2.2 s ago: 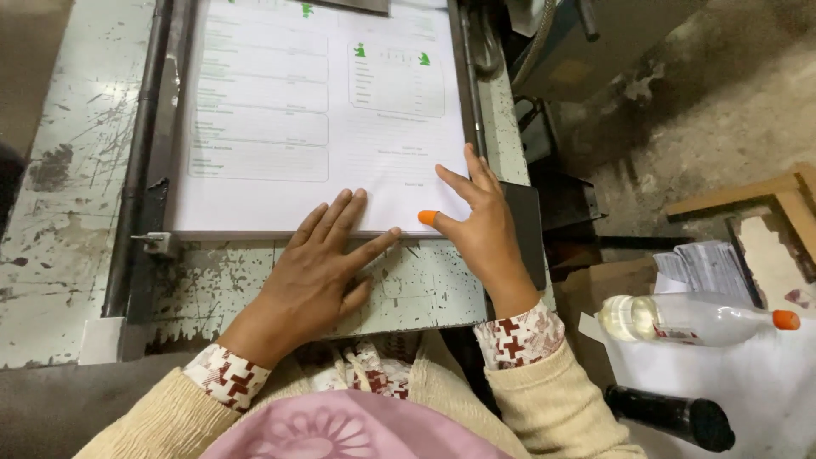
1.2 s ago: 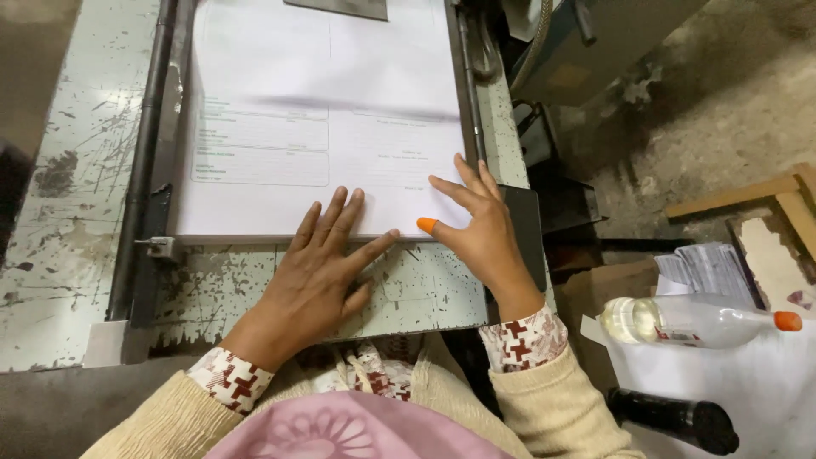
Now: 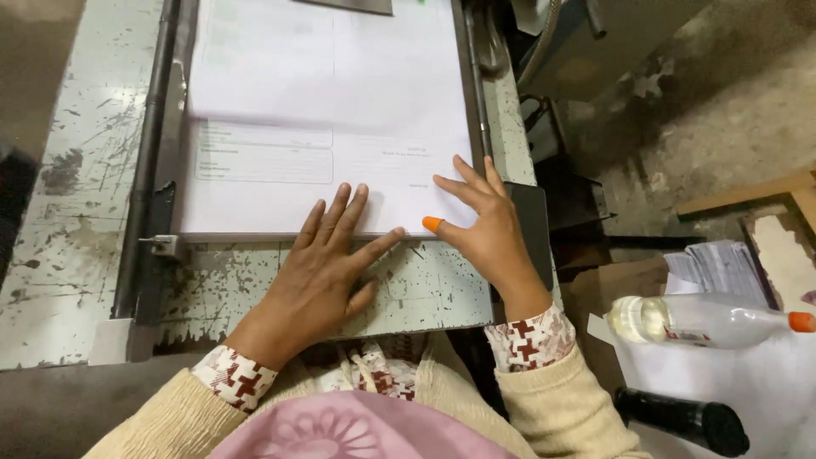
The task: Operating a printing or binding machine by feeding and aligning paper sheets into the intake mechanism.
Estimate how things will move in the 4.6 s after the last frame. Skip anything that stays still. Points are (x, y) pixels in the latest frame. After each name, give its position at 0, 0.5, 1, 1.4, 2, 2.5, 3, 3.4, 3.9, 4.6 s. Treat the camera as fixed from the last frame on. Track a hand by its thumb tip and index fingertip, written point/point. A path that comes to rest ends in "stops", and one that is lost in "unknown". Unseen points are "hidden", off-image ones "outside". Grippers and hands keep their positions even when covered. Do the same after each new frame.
white paper sheets with green print: (331, 89) (331, 93) (330, 95) (328, 92) (333, 89) (331, 93) (321, 88) (314, 87) (318, 97) (321, 98)
right hand: (427, 223)/(434, 178) (417, 214)/(441, 174) (433, 218)/(473, 145) (438, 220)/(461, 153) (440, 218)/(456, 159) (433, 215)/(455, 164) (427, 211)/(454, 170) (427, 219)/(442, 163) (402, 228)/(415, 130) (427, 211)/(472, 160)

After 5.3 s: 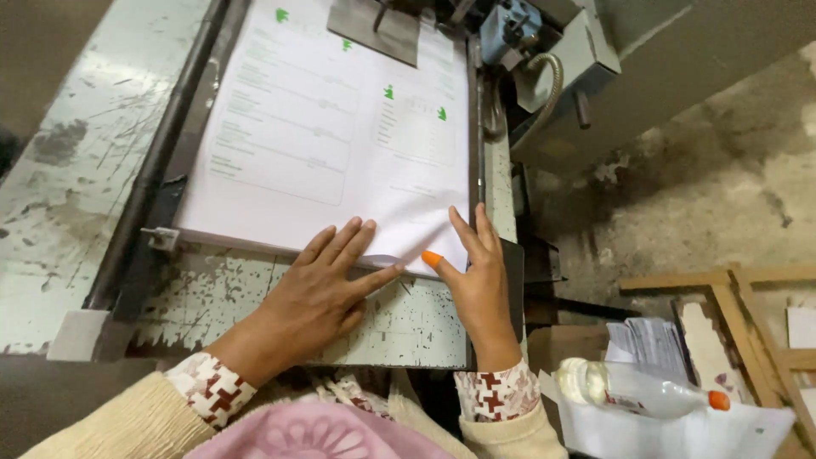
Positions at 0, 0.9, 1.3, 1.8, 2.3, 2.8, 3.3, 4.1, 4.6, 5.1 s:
white paper sheets with green print: (347, 125) (345, 127) (345, 129) (345, 130) (347, 130) (347, 124) (349, 125) (342, 131) (340, 134) (336, 141)
left hand: (361, 303)/(401, 268) (362, 300)/(399, 265) (361, 305)/(401, 267) (370, 306)/(400, 263) (337, 287)/(399, 263) (315, 272)/(350, 236) (297, 268)/(345, 240) (348, 293)/(379, 255) (351, 299)/(368, 258) (352, 292)/(366, 250)
right hand: (424, 256)/(452, 207) (422, 258)/(442, 221) (420, 257)/(443, 220) (422, 261)/(440, 219) (421, 255)/(440, 224) (389, 275)/(384, 255) (389, 269)/(387, 261) (385, 295)/(381, 263) (347, 318)/(318, 308) unknown

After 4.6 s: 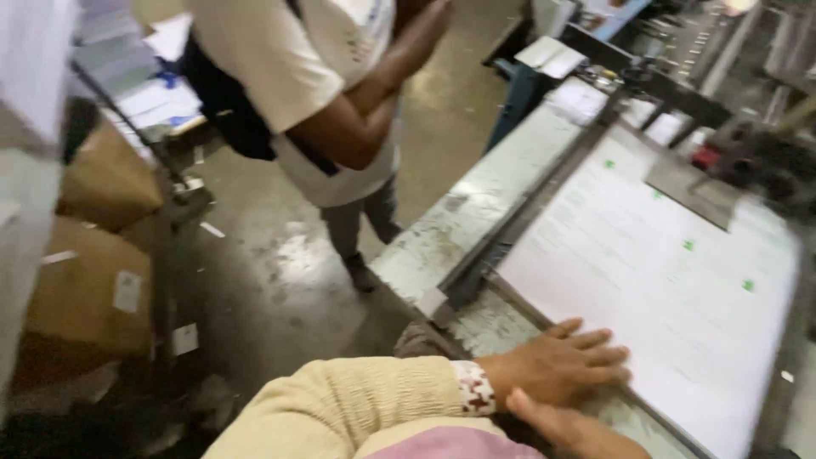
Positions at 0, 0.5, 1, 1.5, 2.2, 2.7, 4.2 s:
left hand: (593, 404)/(626, 379) (592, 400)/(625, 371) (582, 388)/(618, 375) (602, 403)/(645, 396) (609, 415)/(644, 390) stops

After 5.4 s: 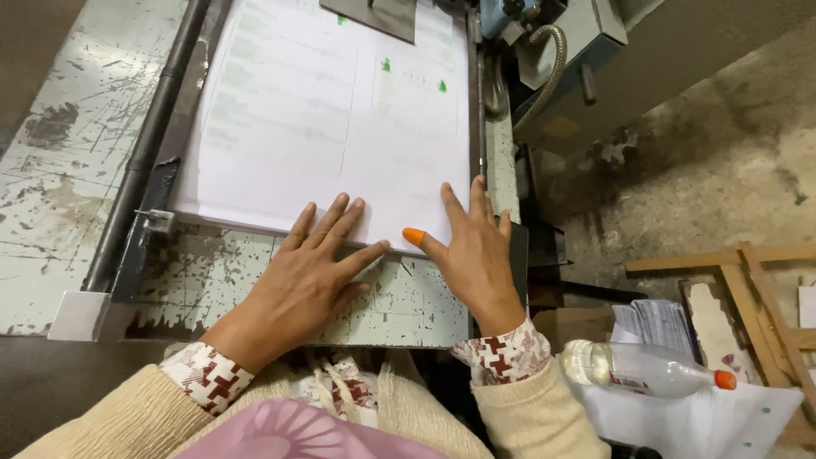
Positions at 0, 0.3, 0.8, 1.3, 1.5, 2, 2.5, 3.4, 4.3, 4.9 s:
left hand: (373, 284)/(393, 239) (373, 285)/(394, 241) (373, 283)/(392, 240) (372, 282)/(392, 241) (373, 284)/(394, 240) (371, 283)/(392, 243) (369, 280)/(391, 241) (344, 273)/(385, 242) (354, 277)/(380, 248) (352, 277)/(382, 247)
right hand: (408, 233)/(447, 184) (404, 234)/(447, 183) (407, 235)/(444, 185) (408, 236)/(442, 186) (403, 232)/(441, 184) (406, 235)/(442, 185) (402, 237)/(439, 185) (412, 236)/(438, 182) (325, 89)/(349, 44) (400, 226)/(436, 165)

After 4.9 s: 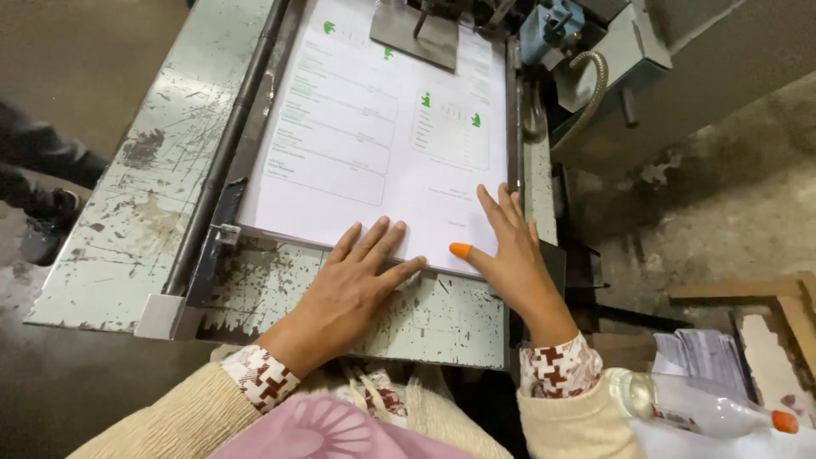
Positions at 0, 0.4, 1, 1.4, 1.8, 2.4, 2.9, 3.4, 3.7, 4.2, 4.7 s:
white paper sheets with green print: (388, 133) (390, 131) (391, 133) (390, 131) (390, 134) (401, 132) (412, 139) (416, 137) (414, 138) (407, 130) (403, 131)
right hand: (444, 242)/(478, 185) (438, 244)/(470, 197) (446, 249)/(466, 206) stops

